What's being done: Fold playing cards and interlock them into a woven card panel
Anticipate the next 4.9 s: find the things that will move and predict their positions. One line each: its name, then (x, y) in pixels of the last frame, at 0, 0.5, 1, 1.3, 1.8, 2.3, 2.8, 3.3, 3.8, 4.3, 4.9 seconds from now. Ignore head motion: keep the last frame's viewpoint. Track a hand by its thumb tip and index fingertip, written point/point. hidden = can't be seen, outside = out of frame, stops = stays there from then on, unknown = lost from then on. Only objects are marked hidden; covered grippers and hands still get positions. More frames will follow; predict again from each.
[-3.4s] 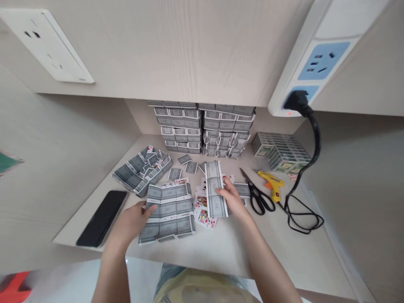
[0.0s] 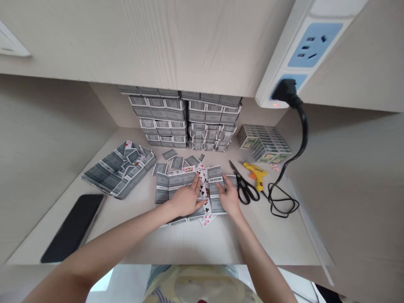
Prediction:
right hand: (218, 184)/(221, 173) (217, 183)/(218, 172) (216, 184)/(218, 173) (216, 183)/(218, 172) (212, 194)/(213, 182) (212, 189)/(211, 181) (214, 187)/(212, 183) (215, 187)/(213, 184) (214, 188)/(212, 184) (213, 186)/(210, 184) (211, 185)/(211, 180)

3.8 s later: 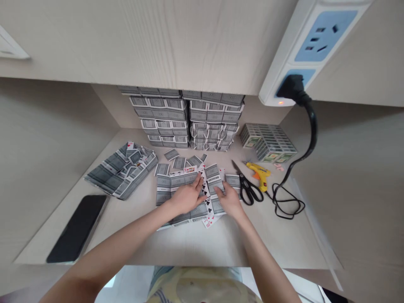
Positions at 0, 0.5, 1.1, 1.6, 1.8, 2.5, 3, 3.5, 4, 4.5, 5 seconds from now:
left hand: (206, 198)/(204, 181) (206, 198)/(204, 180) (206, 198)/(204, 181) (204, 197)/(204, 178) (203, 198)/(204, 178) (202, 196)/(203, 178) (202, 196)/(203, 177) (202, 195)/(202, 177) (202, 195)/(203, 177) (202, 197)/(204, 184) (203, 202)/(207, 188)
right hand: (216, 188)/(214, 185) (215, 187)/(213, 184) (214, 185)/(213, 180) (211, 172)/(212, 173) (214, 172)/(215, 174) (213, 172)/(211, 171) stops

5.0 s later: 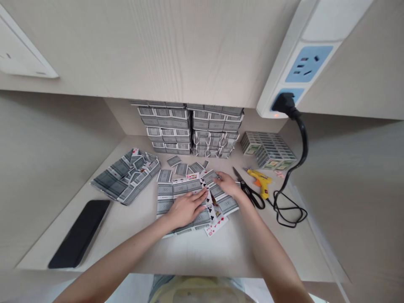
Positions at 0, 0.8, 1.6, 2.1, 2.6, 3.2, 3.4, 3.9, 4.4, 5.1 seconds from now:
left hand: (205, 208)/(209, 194) (205, 208)/(209, 194) (205, 209)/(208, 195) (208, 207)/(208, 193) (208, 207)/(206, 190) (209, 207)/(207, 192) (211, 211)/(208, 191) (212, 212)/(207, 190) (213, 214)/(207, 191) (215, 215)/(207, 191)
right hand: (213, 179)/(210, 176) (212, 180)/(207, 174) (211, 188)/(210, 179) (212, 195)/(211, 186) (213, 196)/(211, 187) (212, 197)/(212, 189) (214, 198)/(213, 191) stops

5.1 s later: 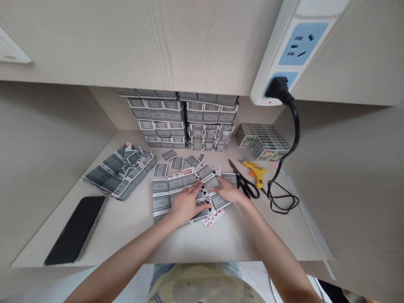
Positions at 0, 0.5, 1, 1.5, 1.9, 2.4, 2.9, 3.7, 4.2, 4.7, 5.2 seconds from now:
woven playing card panel: (177, 200) (177, 201) (177, 201) (178, 201) (179, 202) (178, 201) (181, 201) (192, 212) stops
narrow woven card strip: (213, 187) (212, 187) (211, 188) (210, 189) (209, 189) (207, 192) (205, 193) hidden hidden hidden hidden
left hand: (211, 207)/(203, 183) (212, 212)/(203, 183) (213, 215)/(203, 184) (201, 212)/(199, 185) (192, 217)/(193, 187) (188, 219)/(193, 188) (196, 213)/(193, 187) (186, 182)/(188, 176) (186, 180)/(187, 181) (187, 181)/(188, 178) (184, 181)/(184, 181)
right hand: (212, 189)/(209, 183) (211, 190)/(209, 183) (209, 189)/(209, 182) (209, 189)/(213, 174) (208, 185)/(209, 168) (206, 187)/(208, 172) (203, 193)/(206, 174) (211, 184)/(210, 183) (209, 188)/(211, 187) stops

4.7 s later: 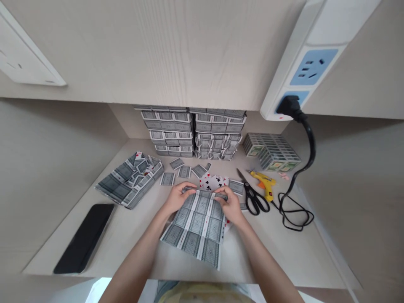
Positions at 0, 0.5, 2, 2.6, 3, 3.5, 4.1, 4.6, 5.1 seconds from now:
woven playing card panel: (196, 226) (197, 225) (200, 227) (201, 231) (201, 234) (199, 238) stops
folded gray-backed card: (168, 179) (168, 179) (168, 179) (168, 179) (170, 180) (179, 181) (182, 174) (192, 175) (193, 176)
left hand: (194, 190)/(195, 187) (192, 191)/(191, 190) (192, 193)/(196, 181) (189, 188)/(196, 197) (176, 181)/(175, 175) (182, 186)/(182, 174) (187, 181)/(181, 168) (198, 178)/(197, 176) (196, 176)/(198, 177)
right hand: (216, 197)/(216, 195) (217, 199)/(219, 195) (218, 198)/(217, 194) (218, 195)/(214, 198) (224, 190)/(221, 193) (218, 185)/(220, 177) (215, 184)/(220, 182) (219, 180)/(220, 186) (218, 179)/(219, 186)

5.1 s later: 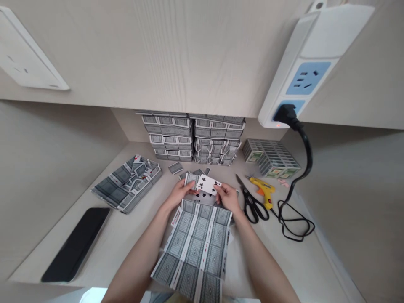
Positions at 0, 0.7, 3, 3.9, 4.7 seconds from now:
folded gray-backed card: (191, 181) (191, 182) (193, 181) (194, 189) (195, 189)
left hand: (195, 182)/(196, 182) (195, 183)/(195, 183) (196, 183)/(193, 176) (199, 190)/(197, 184) (195, 185)/(197, 188)

